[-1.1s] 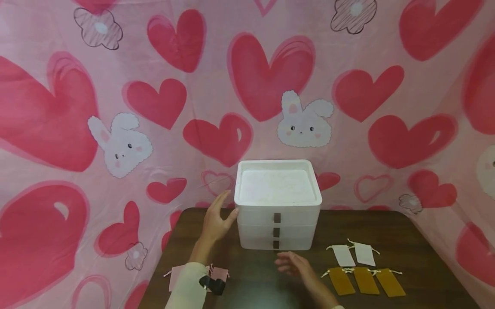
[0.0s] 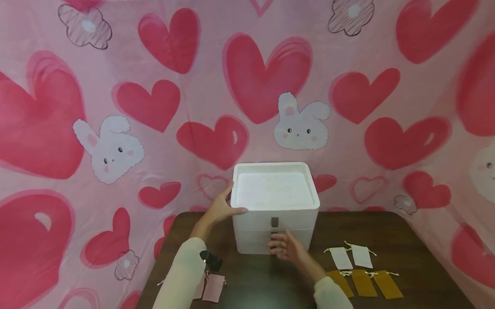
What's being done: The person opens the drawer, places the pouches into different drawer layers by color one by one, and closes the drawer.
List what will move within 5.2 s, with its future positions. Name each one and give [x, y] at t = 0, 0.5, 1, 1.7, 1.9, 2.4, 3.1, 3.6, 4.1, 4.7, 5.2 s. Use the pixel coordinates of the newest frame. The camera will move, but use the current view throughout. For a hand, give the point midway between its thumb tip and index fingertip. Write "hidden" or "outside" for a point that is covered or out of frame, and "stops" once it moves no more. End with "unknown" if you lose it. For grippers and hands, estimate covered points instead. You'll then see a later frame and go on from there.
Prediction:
white plastic drawer with brown tab: [275, 221] [274, 221] [274, 220] [274, 222] [275, 223] [276, 227] [277, 234] [278, 237] [278, 242] stops
right hand: [278, 235] [271, 227] [269, 231] [272, 233] [272, 235] [274, 241] [275, 259] [277, 270] [277, 286] stops

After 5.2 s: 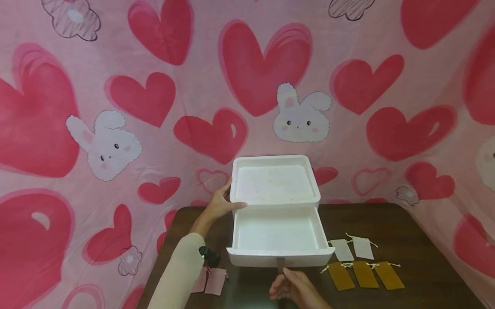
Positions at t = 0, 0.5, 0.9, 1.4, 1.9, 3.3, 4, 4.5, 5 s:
right hand: [279, 281] [298, 286] [326, 279] [348, 266] [343, 255] [341, 251] [342, 250] [343, 250] [345, 247]

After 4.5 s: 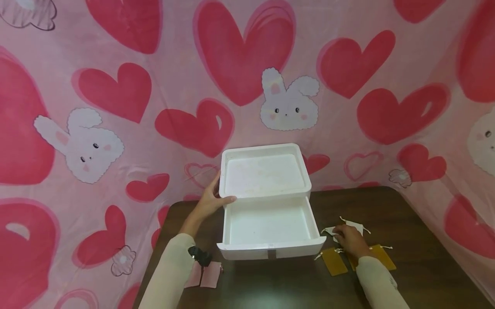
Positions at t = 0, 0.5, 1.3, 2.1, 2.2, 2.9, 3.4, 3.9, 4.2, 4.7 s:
white drawstring pouch: [333, 233] [335, 231] [338, 224] [339, 206] [339, 205] [337, 198] [330, 197] [322, 196] [316, 197] [307, 200]
right hand: [337, 238] [338, 235] [341, 227] [343, 207] [342, 206] [340, 198] [333, 195] [324, 196] [318, 197] [306, 202]

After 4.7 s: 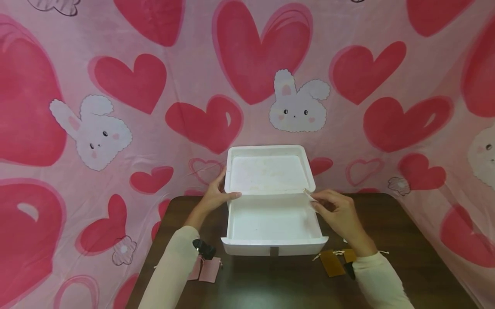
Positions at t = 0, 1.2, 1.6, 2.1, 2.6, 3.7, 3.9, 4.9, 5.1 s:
white drawstring pouch: [313, 200] [297, 209] [296, 211] [294, 228] stops
right hand: [313, 202] [297, 214] [298, 213] [299, 211] [306, 213] [345, 218] [349, 219] [358, 231] [359, 234]

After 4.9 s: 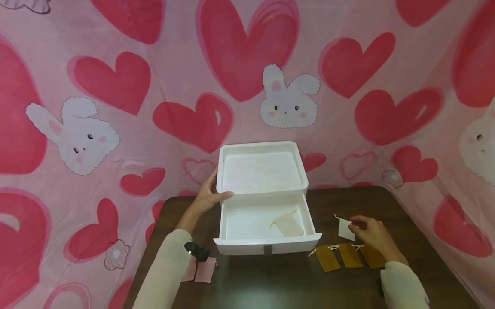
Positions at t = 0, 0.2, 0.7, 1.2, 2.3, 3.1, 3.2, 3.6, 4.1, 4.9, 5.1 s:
white drawstring pouch: [346, 228] [348, 228] [348, 227] [346, 226] [348, 229] [349, 231] [348, 231] [348, 227] [349, 223] [347, 212] [346, 209]
right hand: [352, 227] [353, 229] [351, 228] [346, 229] [348, 233] [349, 235] [349, 235] [349, 230] [351, 227] [348, 214] [347, 212]

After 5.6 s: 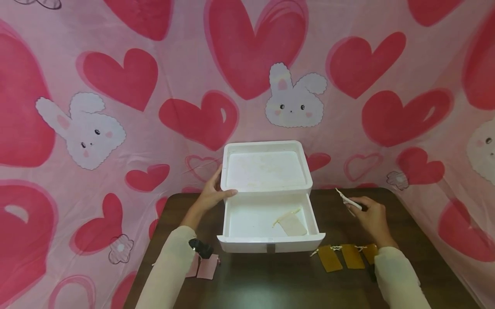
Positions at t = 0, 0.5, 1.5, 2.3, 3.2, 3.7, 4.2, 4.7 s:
white drawstring pouch: [350, 203] [349, 194] [335, 185] [313, 188] [284, 198] [273, 199] [264, 205] [264, 207]
right hand: [352, 204] [350, 195] [334, 188] [310, 191] [278, 200] [268, 202] [263, 209] [262, 210]

